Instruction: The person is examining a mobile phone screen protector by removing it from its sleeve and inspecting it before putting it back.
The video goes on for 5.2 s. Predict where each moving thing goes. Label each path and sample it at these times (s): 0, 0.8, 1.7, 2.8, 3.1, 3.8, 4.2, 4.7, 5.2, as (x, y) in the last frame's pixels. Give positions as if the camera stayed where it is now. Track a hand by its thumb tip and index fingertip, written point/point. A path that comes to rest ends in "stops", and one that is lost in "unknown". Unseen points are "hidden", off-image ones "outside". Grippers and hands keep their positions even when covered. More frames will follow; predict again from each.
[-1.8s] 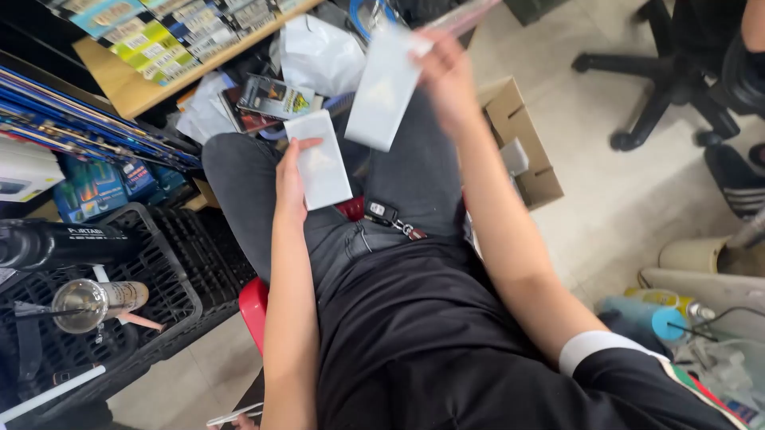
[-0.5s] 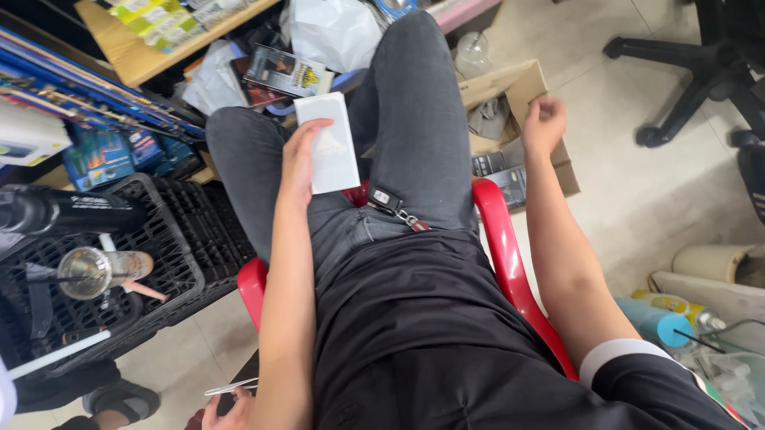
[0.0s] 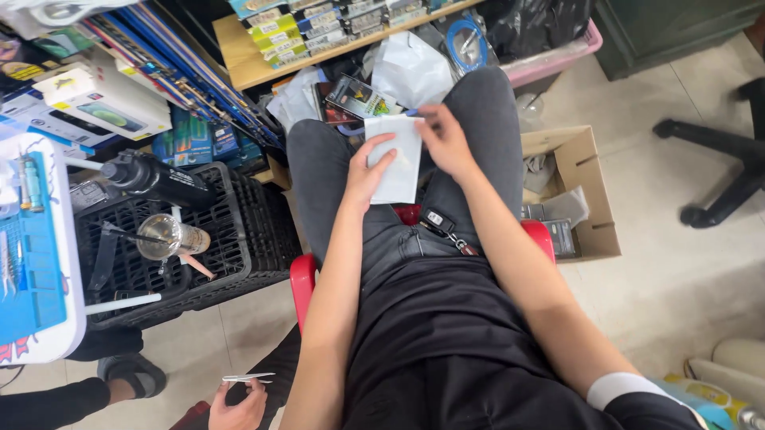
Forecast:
black screen protector with gold logo: hidden hidden (444, 105) (416, 120) (409, 116) (418, 121) (420, 120) (410, 116) (397, 110)
left hand: (397, 152)/(394, 134) (409, 154)/(405, 145) (411, 156)/(412, 155) (391, 148)/(399, 143) (384, 143)/(392, 143) (395, 144)/(397, 141) (398, 145)/(400, 141) (390, 141)/(392, 138) (377, 137)/(381, 136)
right hand: (419, 122)/(421, 110) (430, 117)/(427, 131) (460, 100)/(452, 107) (433, 112)/(435, 83) (400, 159)/(383, 138) (402, 142)/(397, 111) (410, 131)/(403, 110) (402, 142)/(395, 112) (398, 168)/(383, 158)

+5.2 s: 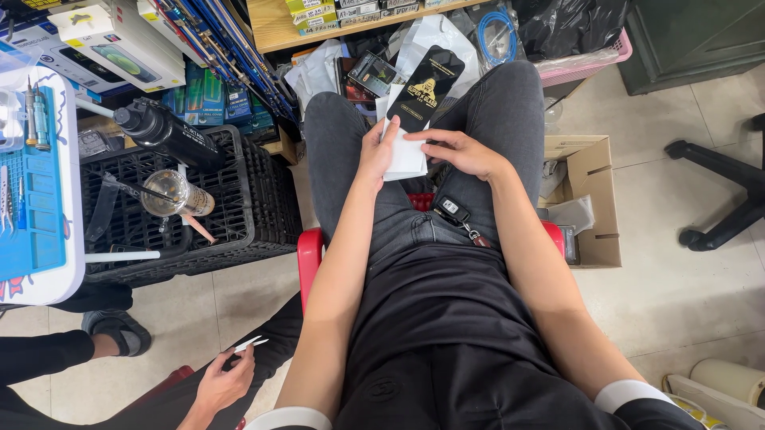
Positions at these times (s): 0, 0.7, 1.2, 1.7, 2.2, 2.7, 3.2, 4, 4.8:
white protector sleeve: (404, 137) (417, 148) (416, 147) (417, 148) (416, 147) (410, 143) (406, 141) (416, 148) (415, 147)
black screen protector with gold logo: (426, 91) (444, 109) (447, 105) (446, 106) (447, 106) (438, 101) (431, 92) (449, 108) (444, 101)
left hand: (402, 116)/(405, 116) (413, 128)/(421, 128) (412, 127)/(421, 125) (412, 127)/(421, 128) (419, 125)/(421, 124) (412, 120)/(416, 122) (407, 116)/(411, 117) (412, 129)/(419, 123) (421, 125)/(421, 122)
right hand: (420, 150)/(405, 138) (456, 103)/(464, 71) (434, 124)/(422, 101) (437, 117)/(440, 83) (429, 127)/(416, 112) (430, 121)/(428, 91) (436, 119)/(423, 111) (422, 147)/(408, 119) (455, 103)/(458, 88)

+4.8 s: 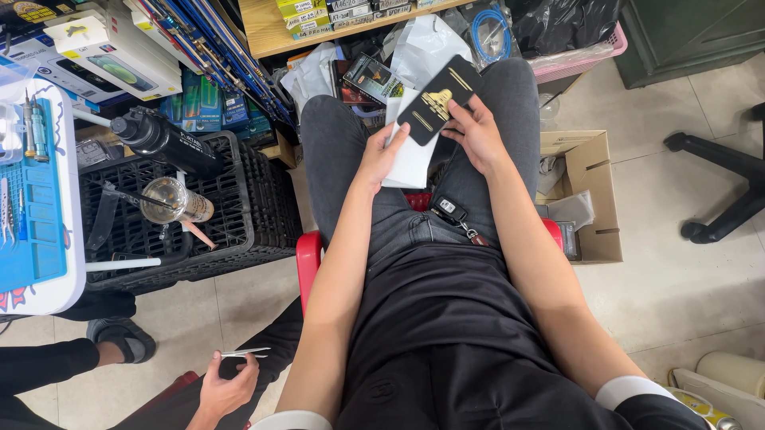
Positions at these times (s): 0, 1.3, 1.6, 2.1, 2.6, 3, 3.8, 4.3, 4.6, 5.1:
stack of white sleeves: (404, 140) (403, 123) (403, 123) (400, 119) (407, 127) (410, 122) (422, 163) (423, 161) (425, 161) (420, 155)
white protector sleeve: (411, 147) (415, 162) (414, 163) (413, 162) (409, 158) (413, 159) (599, 142) (598, 211) (578, 205) (579, 206)
black screen protector with gold logo: (439, 100) (456, 94) (446, 104) (431, 118) hidden hidden hidden hidden hidden hidden
left hand: (416, 125)/(416, 122) (420, 129)/(423, 134) (421, 131)/(424, 136) (415, 126)/(419, 130) (417, 122)/(412, 127) (415, 125)/(420, 129) (432, 158)/(438, 150) (432, 156)/(440, 151) (434, 156)/(441, 151) (425, 148)/(436, 140)
right hand: (449, 102)/(452, 87) (465, 91)/(458, 83) (448, 104)/(459, 77) (450, 101)/(452, 87) (427, 123)/(427, 123) (425, 127)/(426, 120) (632, 145)/(628, 146) (597, 221)/(599, 219) (582, 227)/(582, 224) (596, 137)/(610, 123)

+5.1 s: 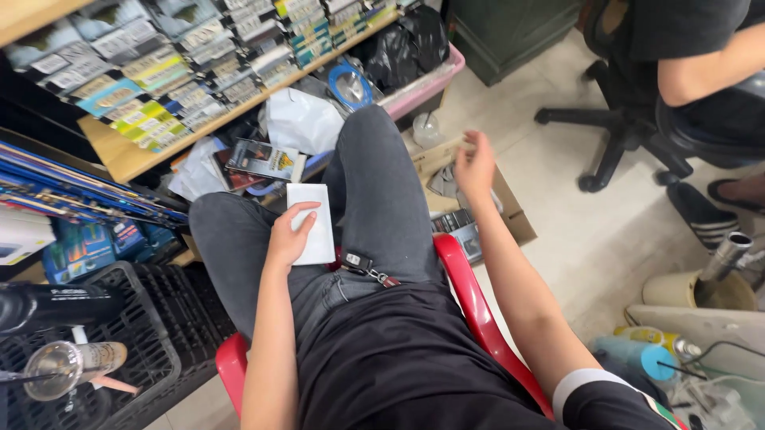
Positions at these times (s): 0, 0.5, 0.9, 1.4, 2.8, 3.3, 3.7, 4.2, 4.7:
stack of white sleeves: (312, 223) (300, 217) (281, 217) (287, 208) (288, 205) (293, 221) (288, 220) (285, 215) (290, 223)
white protector sleeve: (312, 223) (302, 216) (304, 214) (310, 216) (309, 223) (304, 223) (301, 221) (294, 218) (301, 223)
black screen protector with gold logo: hidden hidden hidden hidden (331, 154) (314, 169) (309, 172) (295, 165) (309, 173)
left hand: (314, 216)/(322, 204) (302, 214)/(301, 197) (292, 207)/(279, 189) (301, 207)/(302, 201) (310, 209)/(308, 205) (302, 204)/(306, 202) (298, 204)/(302, 200) (287, 201)/(290, 198) (298, 205)/(302, 204)
right hand: (462, 149)/(467, 134) (307, 187)/(309, 166) (319, 175)/(314, 164) (323, 168)/(319, 175) (340, 141)/(335, 138) (322, 151)/(319, 151) (319, 161)/(321, 125) (294, 206)/(279, 197) (308, 177)/(303, 144)

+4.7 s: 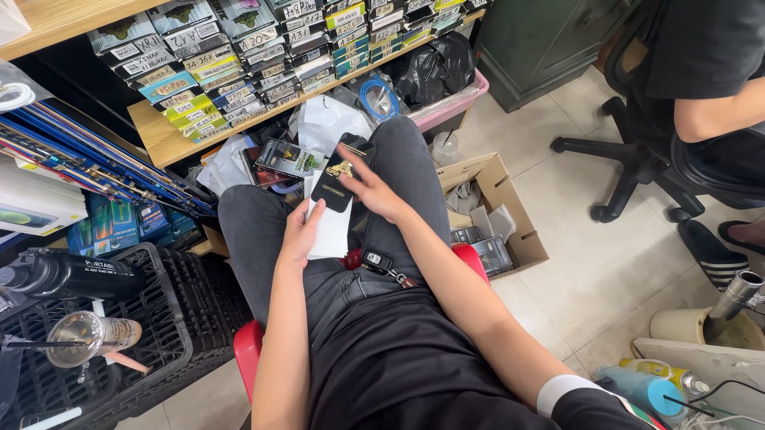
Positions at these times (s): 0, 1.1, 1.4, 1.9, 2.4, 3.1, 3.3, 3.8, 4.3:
black screen protector with gold logo: (342, 172) (338, 169) (346, 177) (328, 166) (333, 172) (325, 166) (341, 173) stops
left hand: (328, 201)/(331, 201) (324, 200)/(327, 197) (332, 201)/(331, 198) (315, 199)/(317, 194) (323, 198)/(323, 195) (315, 196)/(316, 192) (327, 200)/(328, 196) stops
right hand: (341, 175)/(339, 144) (327, 208)/(312, 194) (352, 164)/(355, 137) (324, 212)/(309, 197) (341, 173)/(335, 149) (342, 171)/(331, 161) (358, 162)/(364, 135) (331, 198)/(317, 188) (334, 189)/(329, 155)

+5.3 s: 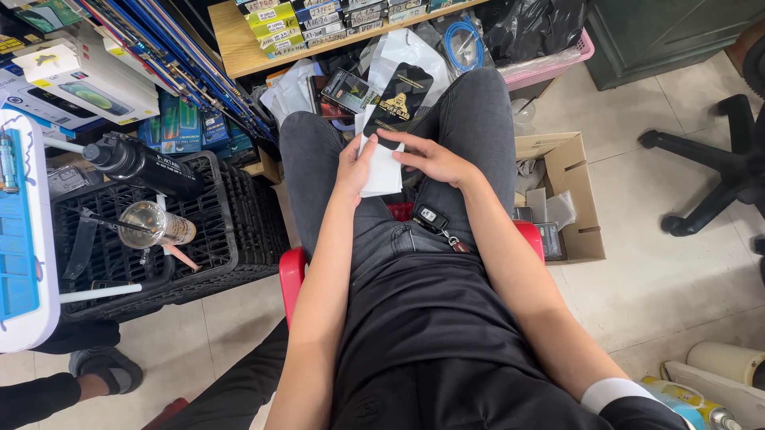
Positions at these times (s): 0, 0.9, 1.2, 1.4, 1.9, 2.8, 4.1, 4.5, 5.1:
stack of white sleeves: (374, 153) (383, 158) (382, 158) (383, 158) (384, 159) (377, 156) (375, 137) (381, 130) (376, 131)
white protector sleeve: (380, 155) (391, 164) (389, 163) (392, 165) (391, 165) (383, 160) (394, 178) stops
black screen protector with gold logo: (398, 105) (413, 116) (412, 113) (415, 116) (414, 117) (405, 110) (402, 125) (433, 96) (415, 112)
left hand: (379, 137)/(379, 134) (394, 142)/(394, 139) (392, 141)/(392, 139) (394, 144)/(395, 141) (396, 144)/(397, 141) (385, 138)/(386, 134) (391, 136)/(395, 136) (395, 143)/(396, 144) (395, 142)/(397, 145)
right hand: (391, 154)/(378, 132) (412, 125)/(414, 89) (393, 157)/(379, 135) (409, 126)/(401, 109) (400, 144)/(395, 111) (398, 139)/(391, 111) (411, 125)/(409, 124) (444, 104)/(444, 105) (424, 116)/(423, 112)

